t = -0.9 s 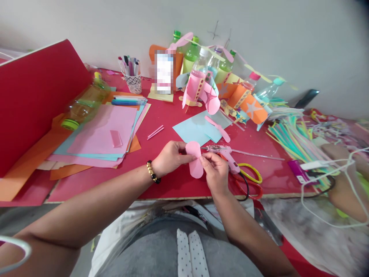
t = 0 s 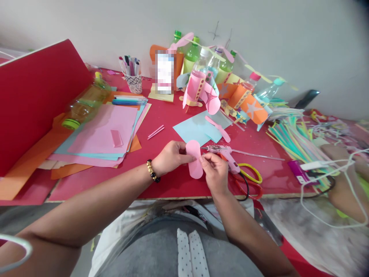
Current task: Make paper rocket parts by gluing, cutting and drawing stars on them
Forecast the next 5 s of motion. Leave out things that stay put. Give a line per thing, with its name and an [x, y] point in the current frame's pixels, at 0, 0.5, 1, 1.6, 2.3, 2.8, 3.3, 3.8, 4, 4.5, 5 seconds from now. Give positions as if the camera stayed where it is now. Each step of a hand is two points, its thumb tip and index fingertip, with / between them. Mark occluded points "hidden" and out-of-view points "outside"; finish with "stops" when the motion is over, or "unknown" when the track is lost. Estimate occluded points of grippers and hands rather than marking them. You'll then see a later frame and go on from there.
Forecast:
pink rounded paper fin piece: [194, 159] [196, 158] [193, 158] [198, 158] [195, 152] [195, 150] stops
pink hot glue gun: [227, 157] [227, 157] [227, 157] [227, 157] [226, 154] [229, 152] [231, 156] [223, 161] [220, 161] [218, 160] [223, 159]
left hand: [199, 158]/[197, 158] [198, 159]/[195, 152] [201, 160]/[195, 151] [195, 159]/[194, 150] [195, 149]/[192, 151] [192, 145]/[189, 150] stops
right hand: [201, 158]/[200, 163] [202, 156]/[202, 162] [199, 158]/[199, 164] [202, 156]/[203, 163] [227, 157]/[229, 154] [229, 161]/[231, 157] [234, 166]/[227, 163] [224, 175]/[224, 165] [221, 173]/[220, 164] [220, 172]/[218, 162] [223, 170]/[222, 160]

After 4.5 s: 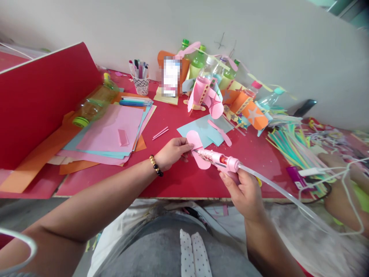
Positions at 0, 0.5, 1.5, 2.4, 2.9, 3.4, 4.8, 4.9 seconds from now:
pink rounded paper fin piece: [198, 149] [198, 149] [198, 150] [198, 150] [200, 151] [204, 158] [201, 160] [202, 161]
pink hot glue gun: [221, 162] [227, 161] [227, 161] [245, 156] [232, 159] [231, 155] stops
left hand: [195, 145]/[191, 151] [195, 145]/[192, 151] [194, 146]/[191, 151] [195, 145]/[192, 151] [197, 147]/[195, 151] [202, 154]/[197, 156] [206, 158]/[201, 161] [206, 159]/[201, 161]
right hand: [223, 173]/[221, 164] [226, 172]/[226, 162] [226, 172]/[226, 162] [244, 162]/[244, 165] [231, 165]/[232, 162] [225, 162]/[223, 158] [209, 163]/[209, 163] [210, 163]/[209, 164]

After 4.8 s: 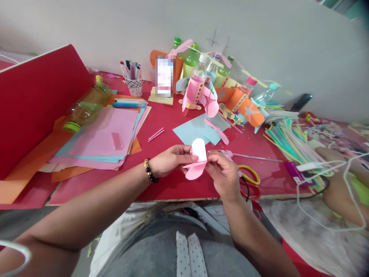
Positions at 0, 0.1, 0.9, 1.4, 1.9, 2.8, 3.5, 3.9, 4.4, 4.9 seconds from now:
pink rounded paper fin piece: [197, 161] [197, 161] [198, 159] [203, 162] [201, 169] [196, 176] [200, 162] [198, 162] stops
left hand: [201, 159]/[196, 162] [201, 160]/[196, 162] [199, 154]/[199, 153] [196, 157]/[197, 156] [200, 160]/[195, 165] [200, 170]/[192, 172] [200, 159]/[193, 159] [199, 159]/[191, 160] [197, 157]/[191, 159] [200, 162]/[195, 160]
right hand: [204, 163]/[204, 164] [205, 163]/[205, 164] [213, 158]/[210, 161] [209, 163]/[210, 159] [206, 166]/[206, 160] [202, 168]/[201, 169] [206, 159]/[206, 161] [204, 159]/[205, 163] stops

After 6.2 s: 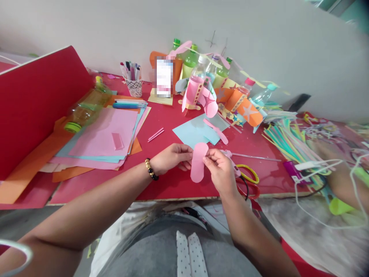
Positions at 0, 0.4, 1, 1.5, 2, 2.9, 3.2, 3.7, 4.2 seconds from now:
pink rounded paper fin piece: [198, 162] [200, 169] [200, 165] [198, 163] [189, 154] [183, 148] [183, 148] [183, 151] [187, 153]
left hand: [197, 156]/[195, 159] [198, 162]/[195, 166] [194, 156]/[190, 161] [196, 153]/[191, 160] [194, 145]/[187, 154] [192, 148]/[186, 156] [192, 150]/[185, 156] [194, 145]/[185, 153] [192, 151]/[185, 160]
right hand: [204, 158]/[203, 157] [202, 161]/[200, 162] [204, 157]/[202, 156] [198, 161]/[196, 154] [202, 154]/[196, 148] [196, 156]/[190, 162] [194, 156]/[191, 164] [195, 156]/[196, 156] [191, 154]/[191, 146]

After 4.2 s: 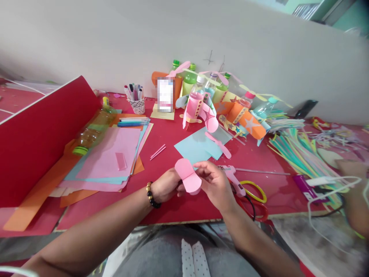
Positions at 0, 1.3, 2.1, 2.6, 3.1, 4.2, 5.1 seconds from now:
pink rounded paper fin piece: [188, 176] [196, 176] [187, 162] [184, 145] hidden [188, 146] [188, 146]
folded light blue paper: [213, 149] [213, 149] [213, 149] [213, 149] [213, 149] [212, 145] [200, 166]
left hand: [193, 174]/[186, 183] [199, 176]/[195, 176] [190, 160]/[190, 155] [181, 143]/[188, 133] [210, 153]/[211, 139] [209, 147]/[208, 141] [195, 170]/[190, 165]
right hand: [192, 178]/[192, 168] [199, 176]/[202, 178] [212, 200]/[213, 206] [212, 205]/[212, 209] [213, 205]/[213, 210] [221, 206]/[219, 210] [240, 184]/[237, 177]

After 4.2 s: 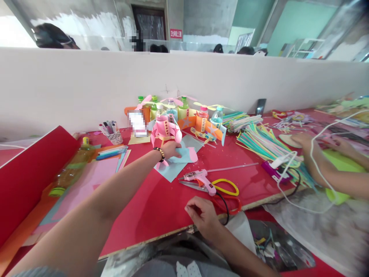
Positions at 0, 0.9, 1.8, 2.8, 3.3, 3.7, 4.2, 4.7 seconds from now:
pink hot glue gun: [201, 178] [203, 177] [204, 169] [202, 173] stops
folded light blue paper: [182, 155] [165, 176] [156, 195] [157, 187] [156, 184] [155, 180] [151, 176] [154, 183]
scissors with yellow and red handles: [212, 192] [212, 192] [212, 192] [215, 193] [253, 204] [229, 210] [190, 219] [185, 222]
left hand: [181, 157]/[180, 152] [161, 181]/[159, 177] [153, 194]/[154, 193] [151, 190]/[152, 187] [150, 186]/[151, 184] [149, 184]/[151, 182] [145, 181]/[146, 178] [148, 187]/[149, 183]
right hand: [188, 207]/[189, 212] [210, 184]/[208, 178] [210, 176]/[207, 170] [229, 201]/[216, 188] [270, 214]/[260, 203] unknown

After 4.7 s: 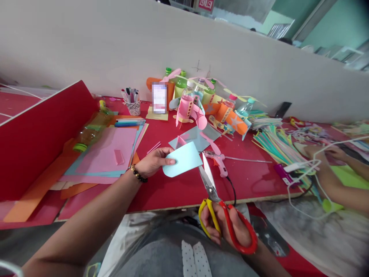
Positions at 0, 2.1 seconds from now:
scissors with yellow and red handles: [215, 199] [214, 222]
right hand: [234, 207]/[207, 221] [233, 233]/[205, 236]

